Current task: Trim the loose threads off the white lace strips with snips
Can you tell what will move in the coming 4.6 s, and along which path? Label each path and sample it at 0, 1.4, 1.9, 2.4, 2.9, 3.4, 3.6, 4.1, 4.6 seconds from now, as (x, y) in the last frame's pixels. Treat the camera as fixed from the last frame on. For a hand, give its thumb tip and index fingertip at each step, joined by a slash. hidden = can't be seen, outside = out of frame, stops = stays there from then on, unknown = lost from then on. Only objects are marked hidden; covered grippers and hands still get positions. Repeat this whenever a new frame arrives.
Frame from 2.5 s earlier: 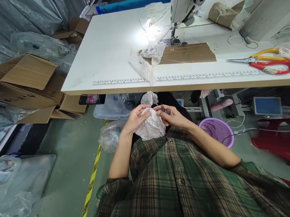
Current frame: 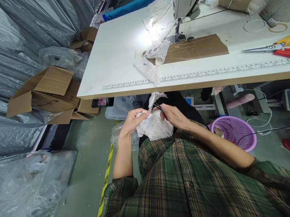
blue-handled thread snips: (158, 106) (163, 109) (161, 117) (162, 115) (169, 110) (169, 110) (169, 109) (174, 112) (166, 102)
white lace piece: (153, 124) (157, 128) (156, 128) (156, 127) (157, 126) (159, 126) (159, 126) (158, 126) (156, 126)
left hand: (151, 114)/(150, 115) (160, 121)/(158, 122) (159, 120)/(156, 123) (159, 118)/(157, 121) (160, 116)/(160, 114) (160, 112)/(158, 114) (160, 111)/(158, 111) (157, 112)/(155, 114) (153, 115)/(153, 118)
right hand: (160, 106)/(160, 119) (155, 114)/(159, 117) (163, 116)/(165, 126) (162, 114)/(161, 120) (159, 115)/(163, 116) (161, 113)/(163, 117) (161, 112)/(162, 114) (163, 117)/(164, 118) (157, 106)/(161, 105)

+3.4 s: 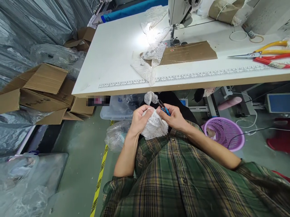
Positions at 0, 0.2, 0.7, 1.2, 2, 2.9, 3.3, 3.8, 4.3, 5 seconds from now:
blue-handled thread snips: (164, 108) (164, 107) (168, 110) (162, 101) (170, 127) (172, 112) (164, 107) (159, 105) (164, 111) (168, 111)
white lace piece: (150, 98) (150, 98) (150, 98) (153, 99) (152, 128) (157, 123) (156, 123) (154, 122) (155, 123) (156, 122)
white lace piece: (144, 68) (144, 68) (144, 68) (144, 68) (144, 91) stops
white lace piece: (155, 52) (155, 52) (155, 52) (155, 52) (153, 69) (156, 68) stops
white lace strip: (154, 26) (154, 26) (154, 26) (154, 26) (154, 38) (157, 40) stops
left hand: (155, 110)/(153, 113) (155, 109)/(154, 109) (152, 110)/(151, 113) (149, 112)/(148, 117) (157, 122)/(158, 122) (157, 113)/(156, 114) (159, 116)/(157, 116) (156, 116)/(155, 117) (156, 115)/(155, 115) (155, 112)/(154, 113)
right hand: (156, 111)/(158, 116) (156, 109)/(157, 112) (158, 115)/(160, 117) (153, 105)/(156, 104) (159, 131)/(160, 132) (165, 115)/(166, 121) (166, 108)/(163, 115) (159, 107)/(160, 113) (156, 116)/(159, 117) (159, 117)/(163, 119)

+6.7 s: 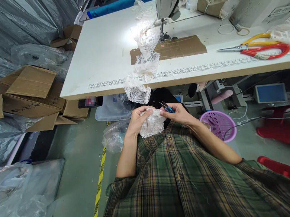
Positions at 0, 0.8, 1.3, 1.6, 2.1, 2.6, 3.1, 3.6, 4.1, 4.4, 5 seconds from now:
blue-handled thread snips: (167, 107) (166, 106) (161, 107) (162, 105) (162, 111) (160, 107) (172, 98) (161, 105) (161, 106) (159, 118) (150, 98)
white lace piece: (152, 121) (154, 121) (153, 124) (153, 123) (153, 124) (153, 124) (157, 116) (156, 122) (154, 121) (154, 127) (148, 125)
left hand: (154, 111)/(154, 110) (157, 111)/(155, 111) (161, 115)/(160, 114) (160, 115)/(160, 116) (159, 115)/(159, 116) (159, 114)/(159, 116) (149, 117)/(148, 106) (157, 112)/(158, 109) (155, 114)/(151, 113) (155, 126)/(153, 116) (141, 106)/(139, 109)
right hand: (159, 116)/(161, 115) (158, 112)/(161, 114) (155, 110)/(159, 116) (154, 109)/(159, 115) (165, 107)/(165, 119) (160, 108)/(160, 115) (167, 104)/(167, 106) (155, 111)/(156, 112) (155, 112)/(158, 116) (153, 125)/(154, 126) (144, 101)/(150, 96)

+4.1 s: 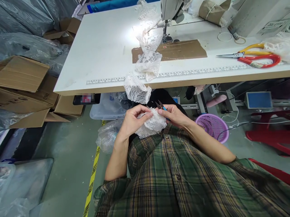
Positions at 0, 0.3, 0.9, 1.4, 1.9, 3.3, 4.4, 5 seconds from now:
blue-handled thread snips: (161, 106) (159, 118) (149, 98) (162, 122) (162, 116) (155, 108) (153, 111) (158, 95)
white lace piece: (153, 121) (153, 127) (146, 125) hidden hidden hidden hidden hidden
white lace piece: (137, 90) (137, 90) (137, 92) (144, 124) (145, 124) (147, 123) (145, 121) (143, 120)
white lace piece: (149, 65) (149, 65) (149, 65) (148, 85) (151, 91) (146, 96) (146, 96) (144, 95)
white lace strip: (149, 36) (149, 36) (149, 36) (149, 51) (150, 51) (148, 49) stops
left hand: (154, 115)/(151, 113) (155, 127)/(152, 116) (140, 106)/(138, 109) (138, 110)/(140, 107) (150, 117)/(142, 114) (152, 118)/(150, 120) (149, 116)/(149, 120) (142, 112)/(143, 117)
right hand: (155, 113)/(157, 116) (152, 125)/(153, 127) (144, 100)/(149, 96) (150, 124)/(149, 124) (153, 117)/(154, 123) (147, 113)/(148, 116) (152, 108)/(153, 116) (150, 97)/(153, 93)

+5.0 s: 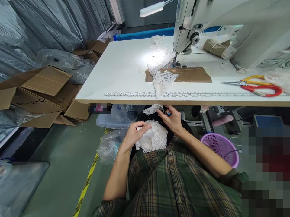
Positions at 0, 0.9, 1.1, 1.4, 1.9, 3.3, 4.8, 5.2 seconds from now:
blue-handled thread snips: (167, 111) (166, 112) (169, 120) (174, 129) (172, 120) (172, 123) (187, 115) (187, 114)
white lace piece: (152, 134) (153, 140) (153, 140) hidden hidden hidden hidden hidden
white lace piece: (153, 109) (156, 115) (155, 121) (157, 139) (157, 133) (159, 133) (175, 125) (176, 120)
white lace strip: (161, 71) (161, 71) (162, 75) (161, 80) (159, 80) stops
left hand: (151, 125)/(151, 130) (160, 125)/(157, 122) (154, 117)/(152, 113) (161, 127)/(164, 129) (162, 125)/(159, 122) (151, 118)/(154, 118) (135, 150)/(133, 147) (142, 144)/(142, 146)
right hand: (159, 112)/(162, 109) (158, 111)/(158, 113) (161, 122)/(158, 125) (165, 133)/(164, 138) (163, 124)/(162, 126) (164, 127)/(165, 130) (179, 118)/(179, 118) (178, 117)/(175, 118)

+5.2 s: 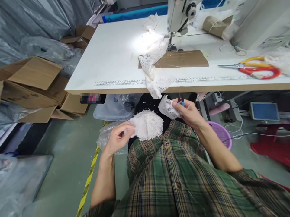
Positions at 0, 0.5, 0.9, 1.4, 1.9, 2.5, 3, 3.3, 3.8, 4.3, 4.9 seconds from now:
blue-handled thread snips: (181, 101) (164, 113) (162, 114) (163, 117) (162, 120) (168, 119) (168, 121) (169, 123) (167, 121) (168, 115) (169, 116)
white lace piece: (169, 107) (155, 124) (153, 124) (151, 124) (150, 124) (152, 123) stops
left hand: (136, 132)/(136, 134) (160, 123)/(154, 121) (158, 121)/(152, 118) (151, 125)/(150, 121) (154, 121)/(151, 121) (155, 123)/(147, 114) (154, 127)/(150, 124) (153, 127)/(150, 125) (153, 124)/(148, 123) (153, 121)/(146, 113) (152, 120)/(145, 110)
right hand: (172, 104)/(170, 105) (155, 118)/(155, 122) (156, 118)/(158, 119) (156, 121)/(157, 123) (159, 124)/(156, 124) (157, 121)/(161, 122) (159, 124)/(162, 124) (160, 126)/(160, 126) (159, 124)/(161, 124) (158, 119)/(162, 118) (161, 119)/(161, 117)

